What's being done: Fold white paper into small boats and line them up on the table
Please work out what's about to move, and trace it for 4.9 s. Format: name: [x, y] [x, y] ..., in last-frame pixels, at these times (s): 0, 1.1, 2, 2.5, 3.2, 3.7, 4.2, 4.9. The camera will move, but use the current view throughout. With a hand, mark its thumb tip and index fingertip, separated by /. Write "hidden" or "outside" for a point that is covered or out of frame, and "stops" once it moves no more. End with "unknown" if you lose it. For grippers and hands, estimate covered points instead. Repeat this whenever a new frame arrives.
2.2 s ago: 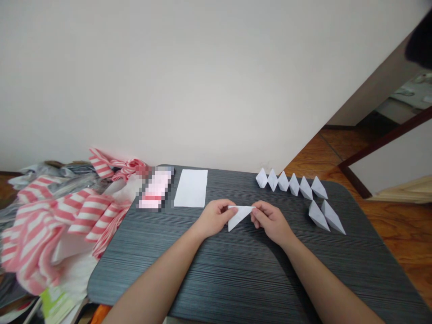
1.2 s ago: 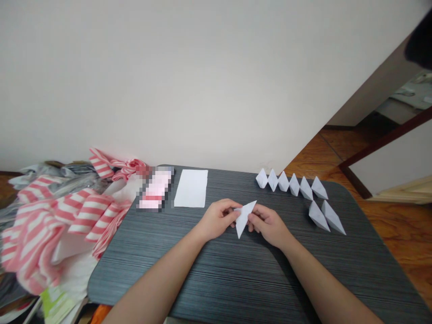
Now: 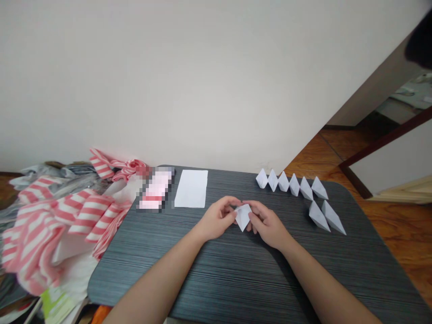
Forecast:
left hand: [240, 214]/[243, 205] [240, 213]/[239, 198] [240, 215]/[238, 200] [241, 215]/[240, 203] [242, 218]/[242, 221] [244, 224]/[238, 229] [243, 224]/[241, 229] [241, 213]/[241, 225]
right hand: [249, 214]/[243, 204] [250, 216]/[243, 202] [251, 214]/[249, 224] [250, 212]/[251, 223] [248, 214]/[249, 224] [249, 213]/[247, 220] [250, 212]/[250, 220] [246, 216]/[247, 223]

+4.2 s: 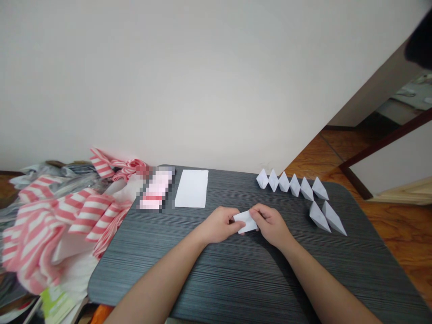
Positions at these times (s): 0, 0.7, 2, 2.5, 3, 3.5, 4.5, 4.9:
folded white paper: [246, 221] [242, 219] [243, 214] [243, 215] [240, 215] [238, 215] [241, 217] [242, 216]
left hand: [244, 224]/[241, 229] [242, 213]/[242, 225] [241, 211]/[241, 223] [241, 212]/[242, 222] [244, 219]/[244, 220] [240, 209]/[240, 218] [240, 210]/[241, 223] [239, 210]/[243, 221]
right hand: [251, 212]/[251, 221] [247, 216]/[247, 224] [251, 213]/[250, 222] [250, 214]/[249, 221] [248, 214]/[245, 217] [248, 220]/[242, 215] [250, 214]/[247, 218] [251, 213]/[249, 216]

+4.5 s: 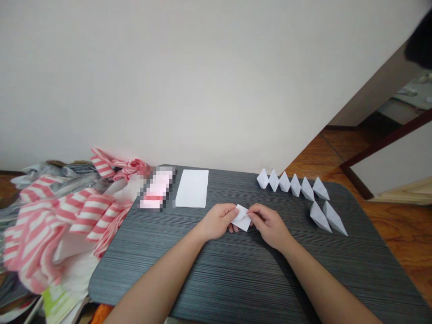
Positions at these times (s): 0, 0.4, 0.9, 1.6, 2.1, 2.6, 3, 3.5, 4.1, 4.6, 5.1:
left hand: [240, 210]/[242, 223] [240, 210]/[244, 221] [243, 215]/[247, 215] [242, 212]/[242, 220] [241, 211]/[241, 219] [241, 212]/[240, 219] [243, 215]/[241, 220] [243, 216]/[239, 222] [241, 213]/[243, 218] [241, 213]/[242, 212] [239, 212]/[242, 209]
right hand: [250, 214]/[247, 218] [252, 213]/[249, 216] [253, 213]/[251, 215] [252, 214]/[248, 207] [249, 216]/[245, 217] [250, 214]/[249, 226] [248, 217]/[247, 225] [248, 217]/[247, 227] [253, 211]/[251, 221] stops

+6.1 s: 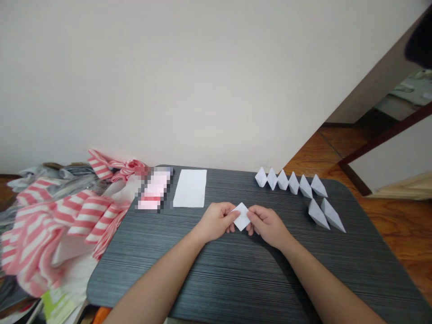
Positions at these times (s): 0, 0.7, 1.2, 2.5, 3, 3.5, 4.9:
right hand: [247, 214]/[246, 223] [244, 217]/[248, 225] [248, 213]/[246, 222] [245, 217]/[247, 225] [252, 210]/[249, 221] [251, 215]/[245, 216] [251, 215]/[244, 206]

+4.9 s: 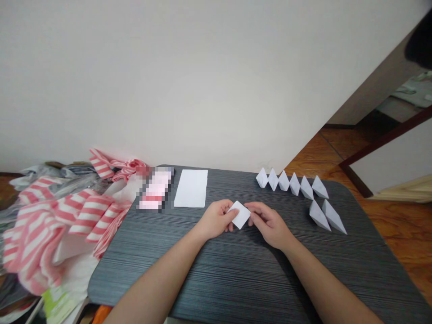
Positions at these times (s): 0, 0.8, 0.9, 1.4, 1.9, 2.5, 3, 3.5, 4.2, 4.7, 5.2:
left hand: [239, 210]/[239, 216] [241, 213]/[240, 220] [241, 213]/[243, 222] [242, 215]/[244, 223] [241, 212]/[241, 222] [243, 215]/[241, 222] [244, 220]/[244, 227] [245, 218]/[244, 227] [241, 212]/[241, 222] [242, 212]/[241, 222] [244, 218]/[243, 226]
right hand: [252, 216]/[245, 207] [250, 218]/[245, 219] [250, 216]/[246, 219] [250, 214]/[247, 211] [249, 213]/[251, 226] [249, 213]/[249, 225] [248, 217]/[250, 230] [248, 216]/[250, 227] [249, 213]/[251, 223] [246, 218]/[248, 228] [249, 214]/[250, 225]

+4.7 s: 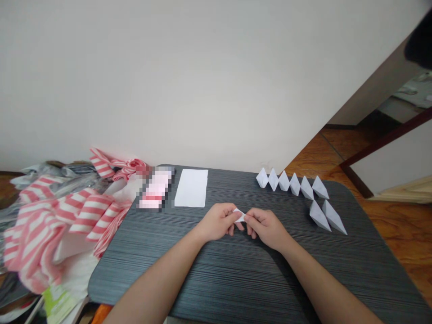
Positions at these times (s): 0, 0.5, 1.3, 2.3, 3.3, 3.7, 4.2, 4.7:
folded white paper: [239, 215] [239, 213] [245, 207] [242, 218] stops
left hand: [242, 213]/[241, 223] [244, 218]/[243, 226] [239, 210]/[239, 218] [241, 211]/[242, 213] [248, 222]/[244, 220] [245, 218]/[248, 213] [243, 215]/[247, 203] [242, 214]/[249, 209]
right hand: [246, 218]/[248, 228] [249, 215]/[250, 225] [254, 209]/[256, 221] [250, 214]/[250, 221] [246, 219]/[245, 214] [248, 216]/[245, 210] [250, 215]/[244, 210] [246, 218]/[241, 209]

